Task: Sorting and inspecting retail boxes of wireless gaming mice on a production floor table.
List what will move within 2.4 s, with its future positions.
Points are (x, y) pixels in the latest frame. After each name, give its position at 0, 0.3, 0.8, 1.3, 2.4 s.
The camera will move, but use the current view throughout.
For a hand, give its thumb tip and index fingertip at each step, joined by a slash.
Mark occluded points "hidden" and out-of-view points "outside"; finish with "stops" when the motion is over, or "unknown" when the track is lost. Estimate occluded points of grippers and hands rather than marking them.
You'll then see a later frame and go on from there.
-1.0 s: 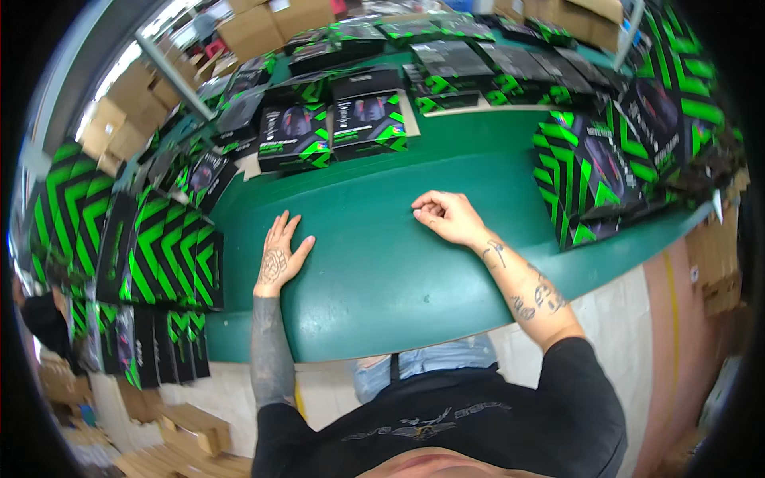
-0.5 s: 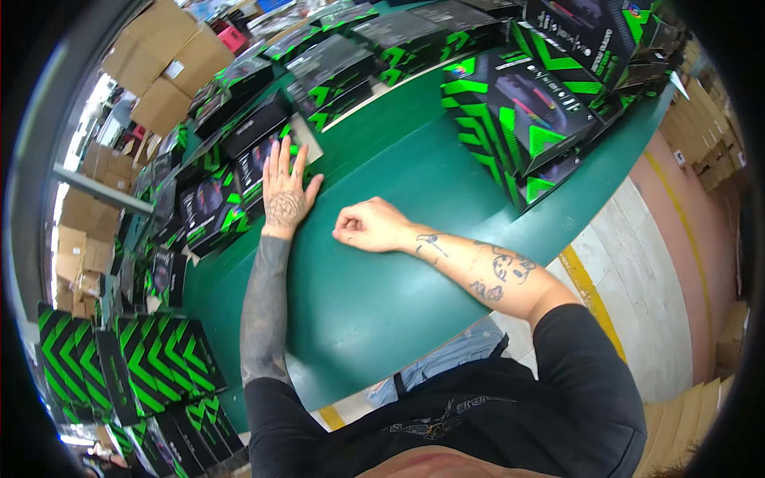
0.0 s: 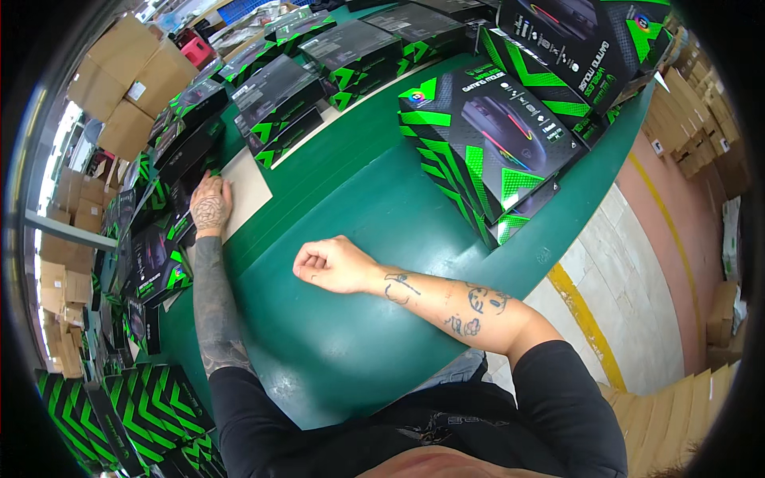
stacked bunch of black and green mouse boxes: (314, 84) (314, 84) (297, 92) (261, 119) (280, 328)
left hand: (228, 181)/(222, 179) (229, 145)/(218, 153) (266, 130)/(251, 136) (217, 147)/(229, 148) (247, 344)/(242, 323)
right hand: (302, 273)/(302, 267) (334, 138)/(356, 129) (373, 44)/(422, 45) (361, 53)/(359, 58) (403, 210)/(385, 189)

